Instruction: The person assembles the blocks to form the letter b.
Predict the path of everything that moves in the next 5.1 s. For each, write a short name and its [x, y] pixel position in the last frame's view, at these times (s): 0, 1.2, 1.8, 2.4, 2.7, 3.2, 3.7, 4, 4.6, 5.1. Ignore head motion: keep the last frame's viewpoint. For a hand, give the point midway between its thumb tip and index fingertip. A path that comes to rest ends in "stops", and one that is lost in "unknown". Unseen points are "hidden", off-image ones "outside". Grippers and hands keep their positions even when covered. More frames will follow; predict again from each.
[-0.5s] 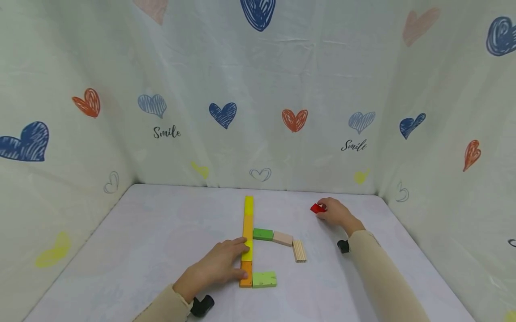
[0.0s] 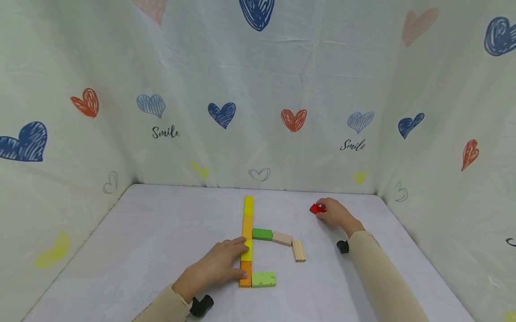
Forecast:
red block: [317, 209] [303, 232] [291, 252] [287, 269] [287, 273] stops
right hand: [316, 212] [298, 237] [285, 256] [282, 273] [282, 277] [280, 280] [276, 282] stops

